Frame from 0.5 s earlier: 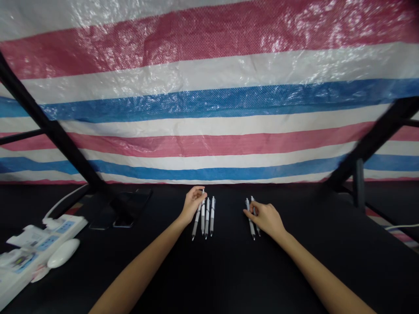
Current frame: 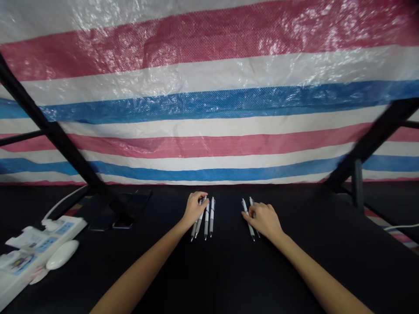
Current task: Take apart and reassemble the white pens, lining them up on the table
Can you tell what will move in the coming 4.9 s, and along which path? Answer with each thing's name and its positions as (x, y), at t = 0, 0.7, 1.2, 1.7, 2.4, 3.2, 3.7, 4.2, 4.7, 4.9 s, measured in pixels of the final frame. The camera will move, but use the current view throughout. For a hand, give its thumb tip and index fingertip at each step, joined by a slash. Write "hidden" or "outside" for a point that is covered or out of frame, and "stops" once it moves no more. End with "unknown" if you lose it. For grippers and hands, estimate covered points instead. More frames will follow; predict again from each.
white pen with grey grip: (248, 219) (261, 203) (242, 205) (231, 213) (229, 206) stops
left hand: (206, 200)/(208, 195) (208, 199)/(211, 197) (212, 201)/(214, 195) (219, 211)/(221, 207) (211, 198)/(212, 198) (210, 196)/(211, 204) (211, 198)/(213, 200) (212, 198)/(213, 201) (212, 198)/(212, 202) (217, 205)/(216, 201)
right hand: (244, 211)/(252, 220) (259, 194)/(261, 206) (245, 207)/(245, 206) (238, 214)/(233, 213) (240, 210)/(237, 208) (241, 209)/(238, 207) stops

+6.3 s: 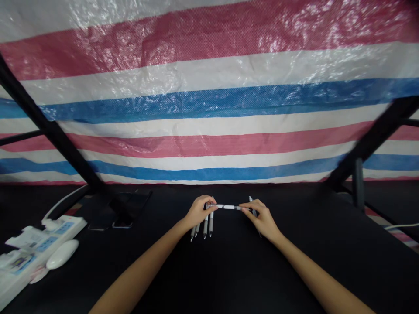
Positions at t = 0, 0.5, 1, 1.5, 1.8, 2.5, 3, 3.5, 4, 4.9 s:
white pen with grey grip: (227, 207) (227, 207) (224, 204) (221, 201) (221, 201) (224, 204) (226, 205) (228, 208) (228, 209) (228, 215)
left hand: (217, 205)/(216, 205) (215, 202)/(215, 205) (211, 197)/(212, 202) (208, 195)/(208, 199) (208, 195)/(208, 199) (212, 197)/(211, 201) (214, 202)/(214, 203) (216, 206)/(216, 204) (217, 207)/(217, 206) (229, 218)/(232, 218)
right hand: (242, 208)/(238, 206) (241, 210)/(232, 205) (245, 206)/(235, 203) (248, 203)/(239, 201) (248, 203)/(239, 202) (246, 204)/(238, 203) (244, 205)/(237, 204) (240, 211)/(237, 208) (240, 211)/(237, 209) (236, 216)/(231, 213)

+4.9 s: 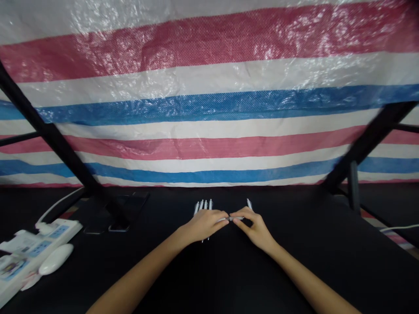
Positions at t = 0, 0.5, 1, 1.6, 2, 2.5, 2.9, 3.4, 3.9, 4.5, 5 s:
white pen with grey grip: (227, 218) (224, 220) (225, 220) (224, 221) (223, 217) (223, 213) (224, 212) (226, 208) (229, 206) (226, 211) (227, 211)
left hand: (227, 221)/(230, 221) (227, 222)/(228, 222) (227, 222)/(228, 222) (228, 224)/(228, 224) (225, 220)/(226, 222) (220, 215)/(225, 212) (222, 216)/(222, 211) (216, 207)/(216, 206) (216, 203)/(215, 207) (217, 206)/(219, 209) (220, 214)/(220, 212)
right hand: (234, 218)/(229, 216) (233, 218)/(228, 215) (233, 218)/(229, 216) (232, 217)/(228, 223) (235, 217)/(231, 209) (237, 214)/(235, 216) (240, 210)/(241, 222) (243, 206)/(247, 224) (247, 201)/(249, 218) (247, 203)/(251, 221) (245, 203)/(247, 222)

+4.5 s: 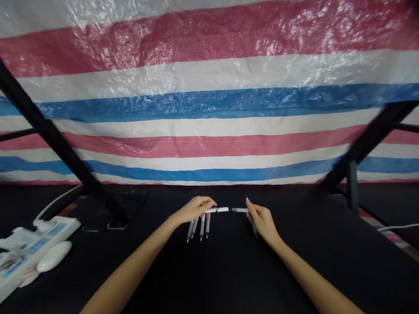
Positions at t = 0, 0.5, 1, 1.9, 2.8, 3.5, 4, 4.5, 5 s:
white pen with grey grip: (225, 209) (226, 209) (224, 209) (225, 212) (224, 213) (223, 210) (222, 211) (222, 209) (212, 207)
left hand: (216, 204)/(218, 207) (219, 212)/(219, 210) (216, 211)/(216, 209) (218, 214)/(218, 213) (219, 216)/(219, 213) (217, 212)/(216, 211) (216, 213)/(216, 211) (217, 208)/(216, 205) (209, 192)/(208, 183)
right hand: (246, 201)/(249, 219) (244, 201)/(246, 220) (237, 212)/(235, 210) (233, 214)/(234, 215) (236, 212)/(232, 210) (238, 212)/(237, 214) (236, 212)/(236, 216) (237, 210)/(239, 225) (245, 205)/(231, 208)

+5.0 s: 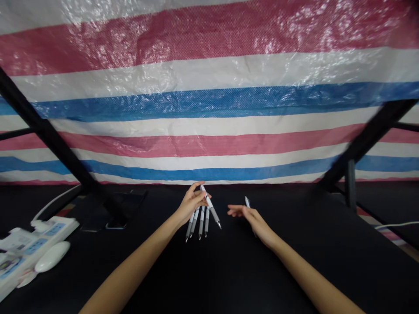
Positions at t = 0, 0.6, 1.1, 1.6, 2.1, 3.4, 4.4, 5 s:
white pen with grey grip: (194, 222) (194, 222) (194, 222) (194, 222) (194, 222) (194, 222) (191, 229) (191, 230)
white pen with grey grip: (211, 207) (193, 206) (193, 205) (192, 207) (192, 206) (197, 221) (197, 225) (196, 227)
white pen with grey grip: (248, 205) (248, 205) (248, 205) (248, 205) (248, 205) (248, 205) (247, 215) (242, 212)
left hand: (208, 191)/(206, 183) (195, 190)/(197, 183) (196, 191)/(198, 182) (195, 190)/(198, 185) (196, 190)/(198, 184) (205, 202)/(209, 193) (209, 208)/(215, 197) (212, 210)/(216, 203)
right hand: (243, 204)/(229, 207) (279, 192)/(256, 187) (277, 191)/(258, 189) (267, 189)/(269, 207) (260, 190)/(268, 206) (260, 191)/(267, 206) (246, 212)/(256, 221) (242, 207)/(249, 217)

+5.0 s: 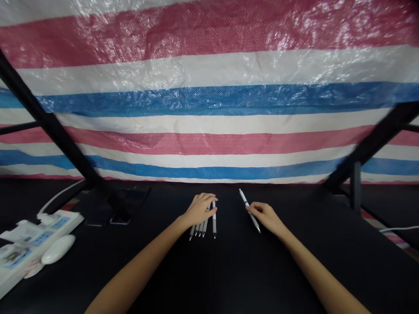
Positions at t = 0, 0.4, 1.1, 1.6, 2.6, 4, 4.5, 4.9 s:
white pen with grey grip: (250, 211) (248, 202) (234, 207) (231, 201) stops
left hand: (215, 208)/(219, 202) (213, 205)/(215, 200) (218, 207)/(220, 200) (212, 199)/(212, 197) stops
right hand: (245, 206)/(253, 216) (249, 204)/(244, 204) (243, 209)/(237, 205) (246, 203)/(243, 201) stops

